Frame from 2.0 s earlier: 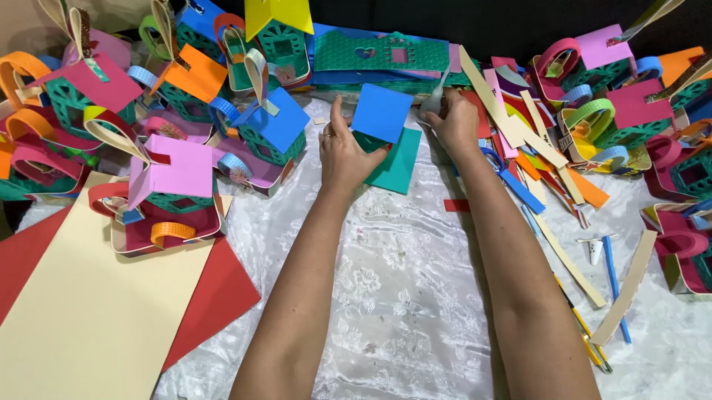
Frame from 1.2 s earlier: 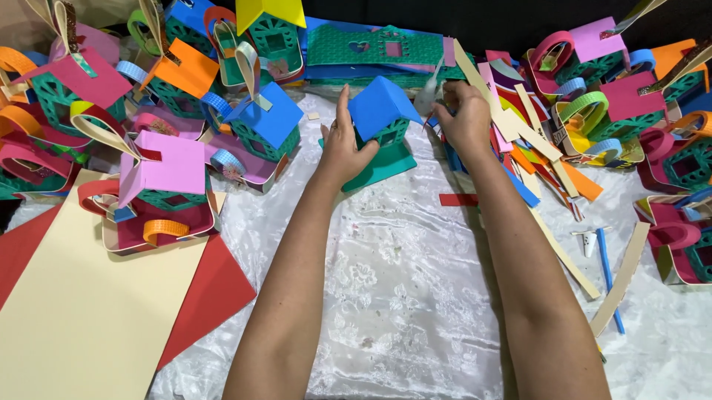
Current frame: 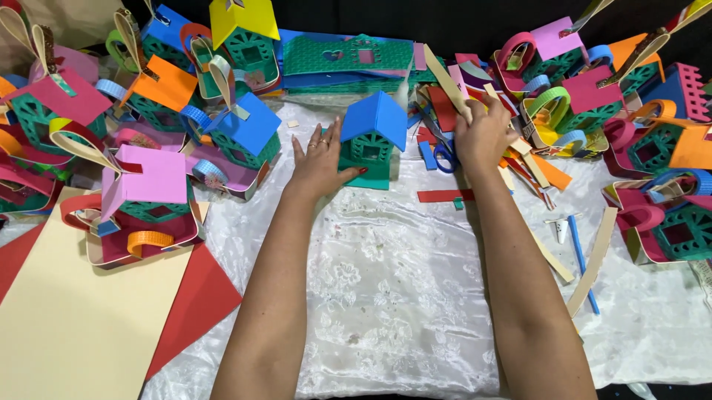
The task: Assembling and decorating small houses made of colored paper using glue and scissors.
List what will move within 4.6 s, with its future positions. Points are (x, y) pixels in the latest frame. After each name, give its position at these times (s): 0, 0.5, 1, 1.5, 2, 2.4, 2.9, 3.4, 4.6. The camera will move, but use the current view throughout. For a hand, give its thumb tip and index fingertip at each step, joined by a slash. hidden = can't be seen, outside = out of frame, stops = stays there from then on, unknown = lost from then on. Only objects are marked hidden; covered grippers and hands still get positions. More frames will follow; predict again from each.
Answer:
blue-roofed green house on a flat green base: (372, 138) (374, 140) (372, 143) (371, 140) (371, 140) (372, 142) (371, 143) (401, 143) (403, 153)
cream cardboard strip with a colorful printed back: (451, 89) (467, 85) (398, 62) (386, 73) (414, 122) (339, 130) (339, 137) (346, 152) (353, 160)
left hand: (359, 169)/(339, 118) (372, 174)/(336, 119) (356, 166)/(331, 121) (338, 157)/(329, 118) (339, 138)/(337, 108) (333, 144)/(340, 129) (332, 146)/(336, 129) (336, 166)/(328, 145) (345, 164)/(354, 156)
right hand: (460, 118)/(467, 105) (482, 117)/(496, 99) (429, 116)/(441, 93) (432, 115)/(434, 98) (438, 126)/(426, 111) (410, 152)/(406, 105) (379, 173)/(403, 96) (415, 165)/(426, 97) (419, 169)/(418, 106)

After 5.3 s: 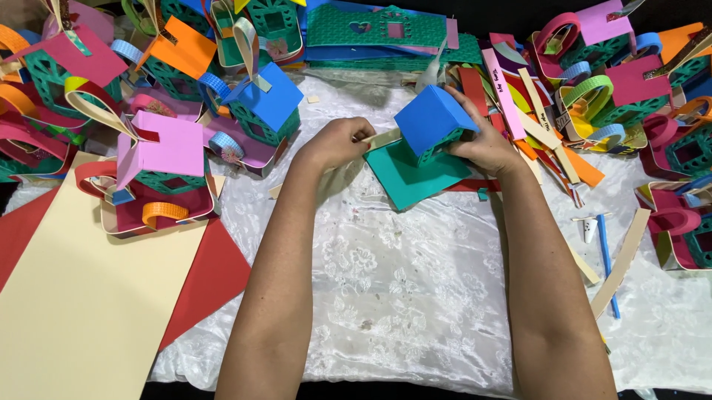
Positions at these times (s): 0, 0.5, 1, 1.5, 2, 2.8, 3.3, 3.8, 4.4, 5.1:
blue-roofed green house on a flat green base: (429, 139) (434, 134) (434, 133) (432, 133) (432, 133) (434, 130) (439, 126) (437, 126) (437, 126) (431, 132)
cream cardboard strip with a colorful printed back: (373, 142) (344, 141) (340, 136) (347, 128) (341, 122) (380, 57) (377, 86) (363, 93) (356, 129) (351, 154)
left hand: (368, 147)/(375, 139) (350, 114)/(356, 115) (347, 111)/(352, 94) (347, 120)/(357, 94) (333, 104)/(346, 82) (354, 99)/(353, 99) (365, 120)/(365, 121) (349, 130)/(359, 121) (348, 143)/(342, 147) (350, 139)/(356, 130)
right hand: (446, 155)/(447, 90) (448, 154)/(454, 87) (448, 150)/(455, 85) (448, 151)/(454, 85) (448, 142)/(455, 85) (448, 142)/(459, 83) (452, 139)/(464, 82) (451, 136)/(466, 79) (451, 137)/(463, 79) (447, 140)/(455, 82)

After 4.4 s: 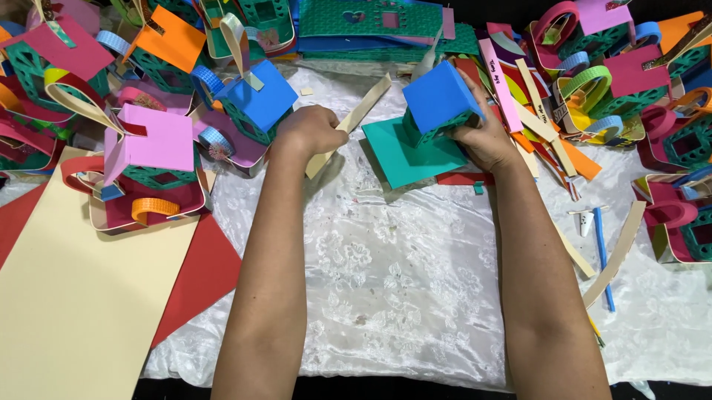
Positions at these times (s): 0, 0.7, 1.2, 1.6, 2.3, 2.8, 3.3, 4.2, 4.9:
blue-roofed green house on a flat green base: (432, 119) (425, 125) (430, 119) (432, 118) (432, 119) (426, 124) (425, 127) (423, 130) (419, 134)
cream cardboard strip with a colorful printed back: (349, 122) (345, 148) (349, 115) (339, 115) (361, 107) (334, 154) (346, 117) (353, 137) (363, 134)
left hand: (342, 136)/(336, 141) (344, 132)/(350, 123) (339, 124)/(337, 122) (334, 123)/(336, 102) (354, 110)/(367, 107) (351, 132)/(351, 114) (341, 124)/(353, 107) (355, 135)/(374, 117) (346, 141)/(369, 132)
right hand: (446, 130)/(458, 70) (442, 132)/(450, 73) (446, 128)/(456, 70) (446, 130)/(457, 69) (444, 129)/(457, 70) (442, 132)/(452, 73) (440, 133)/(449, 74) (440, 140)/(442, 80) (438, 146)/(440, 88)

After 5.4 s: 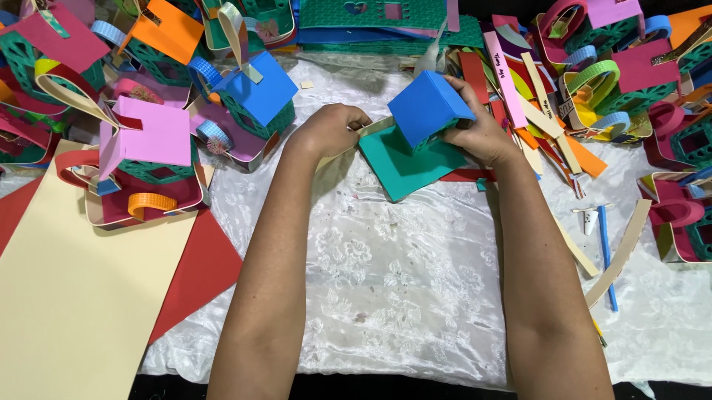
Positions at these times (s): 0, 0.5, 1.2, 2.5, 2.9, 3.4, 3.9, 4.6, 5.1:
blue-roofed green house on a flat green base: (423, 129) (423, 129) (425, 130) (427, 128) (429, 123) (421, 101) (435, 101) stops
cream cardboard strip with a colorful printed back: (358, 136) (349, 145) (371, 133) (356, 140) (355, 129) (337, 105) (337, 106) (328, 101) (340, 120)
blue-handled scissors: hidden hidden hidden hidden hidden hidden (469, 121) (490, 130) (511, 109)
left hand: (353, 138)/(372, 130) (347, 135)/(374, 127) (343, 141)/(368, 138) (353, 136)/(372, 133) (353, 130)/(360, 126) (342, 94)/(342, 90) (344, 93)/(342, 89) (319, 62)/(345, 69) (347, 126)/(337, 96)
right hand: (442, 141)/(442, 81) (441, 132)/(442, 77) (440, 132)/(444, 75) (436, 131)/(448, 75) (444, 128)/(451, 75) (434, 119)/(459, 61) (475, 118)/(476, 102) (495, 148)/(495, 131) (487, 120)/(507, 101)

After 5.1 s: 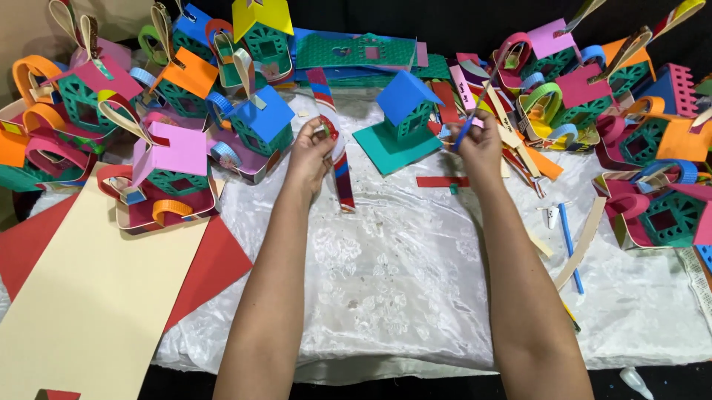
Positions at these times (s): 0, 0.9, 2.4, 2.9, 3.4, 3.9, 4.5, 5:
cream cardboard strip with a colorful printed back: (332, 137) (339, 132) (343, 98) (333, 104) (354, 87) (361, 85) (327, 66) (351, 52)
blue-handled scissors: (471, 120) (424, 132) (388, 162) (389, 145) (389, 145) (392, 142) (375, 157) (383, 144)
left hand: (337, 141)/(328, 118) (330, 131)/(333, 123) (352, 130)/(347, 115) (350, 126)/(348, 130) (357, 132)/(339, 102) (365, 140)/(358, 114) (339, 113)/(323, 88) (356, 96)/(345, 71)
right hand: (452, 130)/(467, 114) (410, 144)/(419, 127) (374, 176)/(380, 146) (375, 169)/(381, 145) (377, 167)/(380, 145) (374, 165)/(379, 144) (361, 171)/(362, 165) (371, 162)/(373, 160)

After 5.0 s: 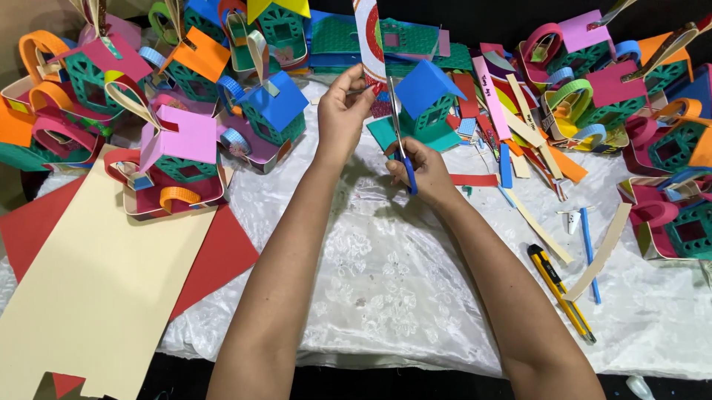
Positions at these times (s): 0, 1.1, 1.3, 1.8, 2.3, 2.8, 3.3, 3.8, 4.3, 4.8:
cream cardboard strip with a colorful printed back: (370, 42) (378, 58) (379, 63) (379, 68) (380, 66) (380, 65) (379, 66) (381, 67) (383, 68) (367, 70)
left hand: (373, 90)/(363, 62) (377, 100)/(367, 66) (375, 103)/(366, 69) (376, 104)/(367, 69) (378, 104)/(367, 67) (379, 103)/(366, 67) (379, 105)/(367, 67) (380, 108)/(370, 71) (382, 110)/(373, 73) (369, 91)/(371, 77)

